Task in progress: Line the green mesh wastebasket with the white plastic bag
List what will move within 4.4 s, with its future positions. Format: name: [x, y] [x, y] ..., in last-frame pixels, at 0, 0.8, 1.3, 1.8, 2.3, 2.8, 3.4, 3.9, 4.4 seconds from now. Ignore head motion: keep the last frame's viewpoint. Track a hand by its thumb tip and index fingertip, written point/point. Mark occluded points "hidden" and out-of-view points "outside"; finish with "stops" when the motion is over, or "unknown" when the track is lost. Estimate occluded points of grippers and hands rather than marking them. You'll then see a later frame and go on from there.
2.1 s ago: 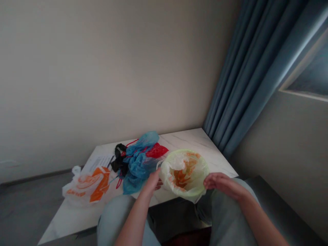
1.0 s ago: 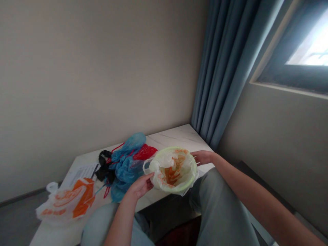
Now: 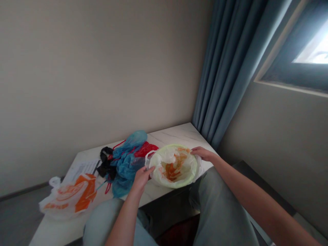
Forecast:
green mesh wastebasket: [174, 167] [169, 161] [171, 162] [171, 162] [169, 164] stops
white plastic bag with orange lettering: [174, 166] [168, 160] [170, 162] [170, 161] [168, 163] stops
left hand: [156, 167]/[154, 166] [148, 163]/[147, 162] [151, 164]/[151, 165] [154, 164]/[152, 168] [150, 165]/[148, 170] [148, 166]/[145, 172] [150, 166]/[148, 166] [151, 166]/[148, 161] [152, 167]/[151, 166]
right hand: [189, 154]/[189, 155] [185, 154]/[187, 156] [187, 152]/[188, 163] [188, 154]/[188, 154] [188, 157]/[188, 158] [187, 155]/[186, 156] [186, 154]/[187, 155] unknown

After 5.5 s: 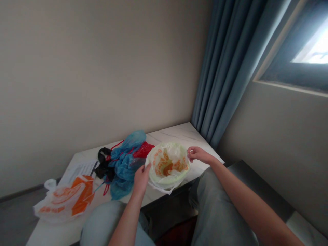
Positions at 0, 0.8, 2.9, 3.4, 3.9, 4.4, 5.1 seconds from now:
white plastic bag with orange lettering: [167, 165] [167, 159] [166, 160] [165, 161] [166, 159] [167, 156] [172, 157]
left hand: [151, 164]/[151, 166] [152, 163]/[148, 159] [145, 165]/[146, 164] [147, 163]/[148, 163] [143, 165]/[143, 163] [129, 163]/[129, 168] [155, 153]/[153, 143]
right hand: [187, 157]/[189, 154] [186, 165]/[187, 160] [185, 147]/[186, 147] [186, 147]/[188, 144] [202, 137]/[203, 134] [200, 137]/[201, 134] [195, 135]/[191, 138]

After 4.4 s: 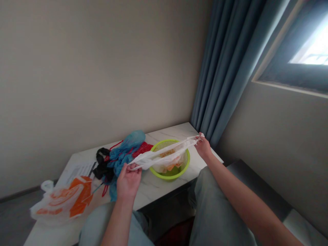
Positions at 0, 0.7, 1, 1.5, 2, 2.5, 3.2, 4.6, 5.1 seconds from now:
white plastic bag with orange lettering: [167, 156] [172, 157] [179, 169] [174, 171] [176, 171] [175, 171] [175, 172] [170, 167] [167, 158]
left hand: [128, 163]/[128, 168] [155, 153]/[153, 143] [171, 159]/[174, 159] [167, 159]/[170, 159] [169, 160]/[170, 158] [167, 159]/[165, 156] [169, 161]/[169, 158] [164, 158]/[164, 156] [154, 153]/[152, 152]
right hand: [199, 137]/[200, 134] [194, 135]/[191, 138] [176, 144]/[175, 149] [167, 152]/[169, 153] [167, 155]/[166, 155] [166, 158]/[169, 163] [167, 155]/[167, 158] [168, 159]/[164, 158] [179, 148]/[179, 151]

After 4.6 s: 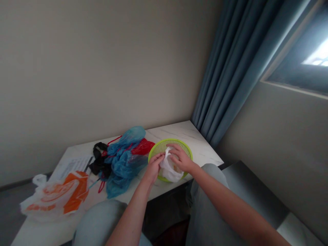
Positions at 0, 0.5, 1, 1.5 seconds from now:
white plastic bag with orange lettering: [171, 166] [169, 157] [169, 155] [167, 157]
left hand: [165, 157]/[165, 155] [155, 151]/[153, 150] [155, 152]/[153, 151] [151, 154]/[150, 153]
right hand: [170, 157]/[166, 157] [181, 147]/[181, 150] [187, 142]/[186, 145] [180, 151]/[178, 149]

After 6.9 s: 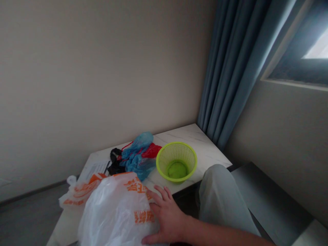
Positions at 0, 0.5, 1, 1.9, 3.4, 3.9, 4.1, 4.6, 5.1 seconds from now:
white plastic bag with orange lettering: [118, 210] [113, 205] [159, 157] [171, 158] [174, 162] [174, 164] [174, 163] [174, 162] [173, 160]
right hand: outside/[145, 207] [167, 184]/[161, 185] [193, 155]/[190, 153] [188, 160]/[187, 161] [195, 151]/[194, 151] [184, 153]/[184, 155] [186, 151]/[187, 150] [191, 147]/[191, 149] [187, 145]/[188, 148]

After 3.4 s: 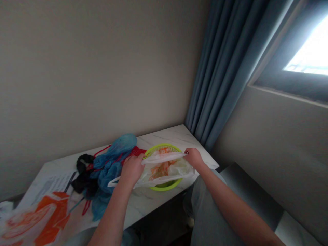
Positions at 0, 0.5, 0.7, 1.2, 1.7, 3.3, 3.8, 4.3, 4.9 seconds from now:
left hand: [142, 163]/[144, 157] [148, 159]/[148, 156] [145, 159]/[142, 158] [147, 164]/[142, 161] [141, 160]/[141, 161] [144, 158]/[147, 160] unknown
right hand: [185, 156]/[184, 156] [174, 160]/[174, 161] [176, 157]/[177, 155] [181, 152]/[180, 154] [177, 149]/[177, 152] unknown

